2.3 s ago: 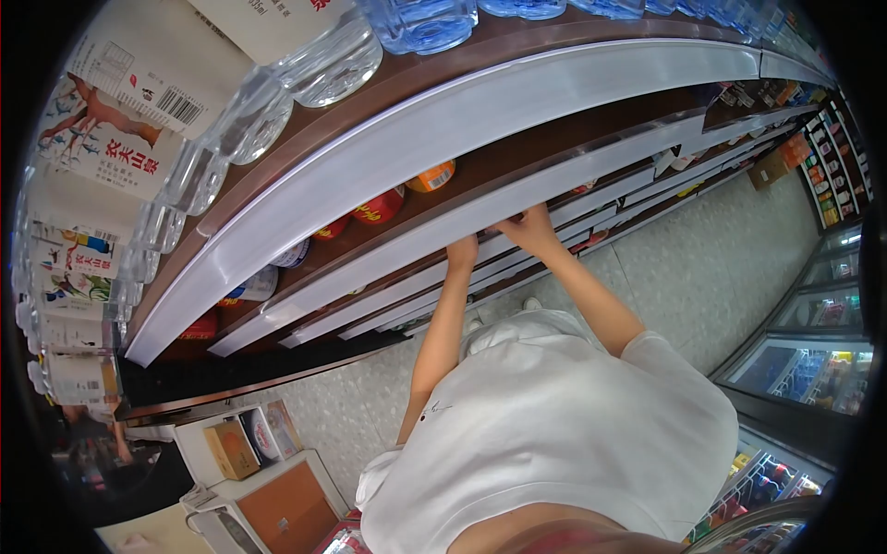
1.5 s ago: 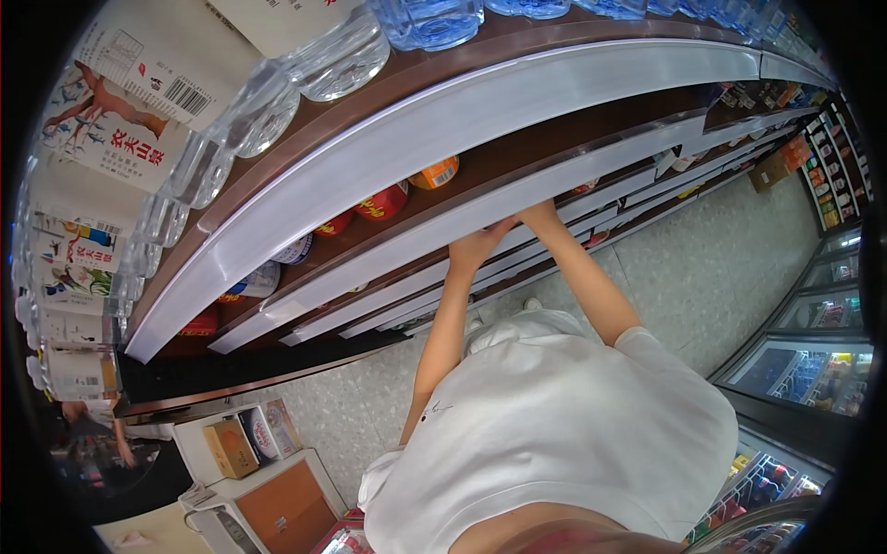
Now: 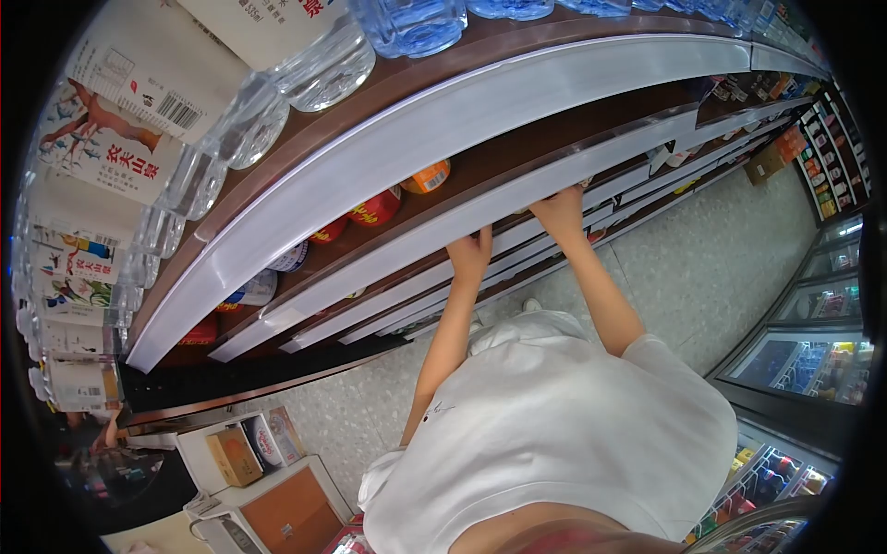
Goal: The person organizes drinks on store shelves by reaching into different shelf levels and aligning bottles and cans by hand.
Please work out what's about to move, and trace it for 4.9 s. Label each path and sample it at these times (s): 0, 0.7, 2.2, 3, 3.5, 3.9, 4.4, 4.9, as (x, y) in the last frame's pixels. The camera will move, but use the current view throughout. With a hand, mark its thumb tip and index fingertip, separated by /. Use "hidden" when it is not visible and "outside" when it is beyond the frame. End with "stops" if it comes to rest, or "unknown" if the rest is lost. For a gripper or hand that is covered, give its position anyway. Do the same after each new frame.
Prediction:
white bottle with green label: hidden hidden (522, 213) (504, 218) (505, 218) (512, 212) (529, 199) (529, 199)
left hand: (487, 215)/(479, 204) (508, 196)/(508, 185) (523, 197)/(512, 184) (526, 214)/(510, 195) (529, 217)/(511, 196) (529, 217)/(505, 192) (588, 199)/(574, 177) (588, 183)/(552, 162)
right hand: (518, 193)/(532, 182) (530, 197)/(554, 202) (541, 187)/(558, 175) (546, 194)/(544, 197) (538, 211)/(542, 207) (539, 213)/(542, 206) (610, 205)/(610, 199) (593, 154)/(600, 134)

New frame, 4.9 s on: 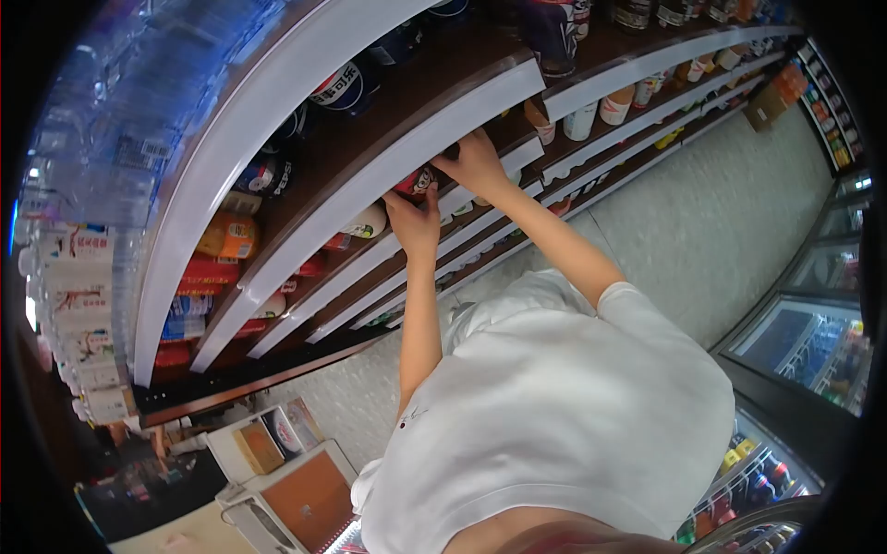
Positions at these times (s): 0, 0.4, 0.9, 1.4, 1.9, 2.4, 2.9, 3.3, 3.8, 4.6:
white bottle with green label: hidden (446, 147) (459, 144) (400, 189) (401, 191) (401, 191) (401, 191) (401, 191) (401, 191) hidden
blue and yellow can: hidden (502, 113) (502, 113) (502, 113) (502, 113) (502, 119) (478, 141) (442, 166) (442, 167) (433, 164)
left hand: (436, 185)/(386, 176) (419, 193)/(389, 196) (428, 182)/(408, 170) (413, 207)/(372, 198) (433, 217)/(406, 204) (425, 229)/(412, 220) (434, 227)/(425, 219) (427, 213)/(396, 207) (434, 189)/(384, 187) (458, 167)/(414, 156)
right hand: (436, 151)/(443, 125) (433, 157)/(440, 123) (457, 168)/(467, 121) (413, 206)/(415, 159) (484, 148)/(494, 124) (477, 116)/(499, 90) (455, 145)/(474, 119) (438, 183)/(451, 143) (446, 150)/(448, 142) (440, 136)/(446, 119)

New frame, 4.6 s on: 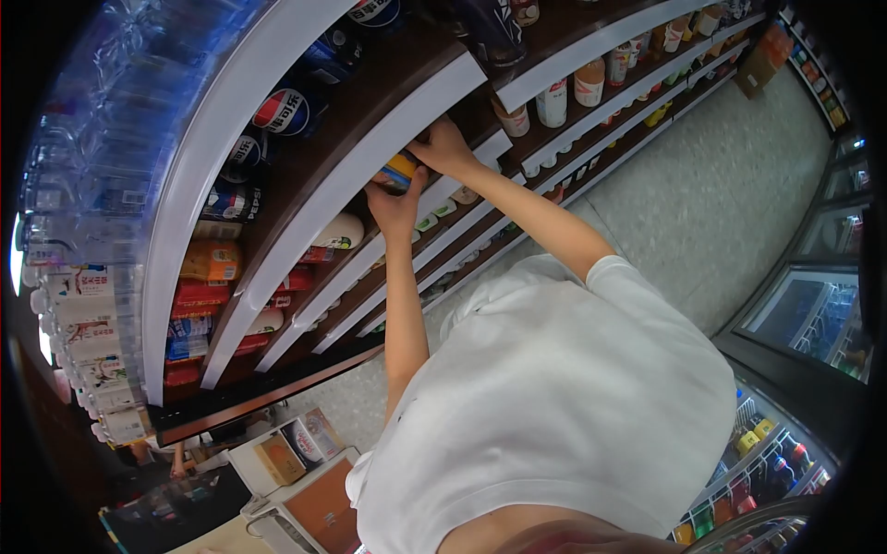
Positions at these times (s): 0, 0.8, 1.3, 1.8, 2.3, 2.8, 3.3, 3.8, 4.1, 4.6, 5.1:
blue and yellow can: (398, 170) (392, 178) (392, 179) (390, 181) (383, 186) (379, 197) hidden hidden hidden hidden hidden
Pepsi bottle: (287, 112) (287, 112) (287, 112) (287, 112) (287, 112) (287, 112) (273, 143) (261, 174) (255, 193) (248, 205) (248, 205)
left hand: (422, 171)/(380, 166) (409, 176)/(389, 166) (409, 176)/(389, 168) (409, 174)/(385, 168) (405, 169)/(370, 168) (403, 198)/(351, 193) (325, 237)/(300, 235) (256, 222)/(244, 221) (255, 219)/(226, 227) stops
right hand: (401, 143)/(407, 125) (399, 142)/(396, 116) (406, 143)/(403, 115) (402, 151)/(396, 123) (423, 144)/(422, 113) (421, 138)/(424, 111) (329, 155)/(325, 141) (276, 141)/(291, 102) (256, 199)/(260, 159) (251, 144)/(247, 116) (267, 123)/(258, 100)

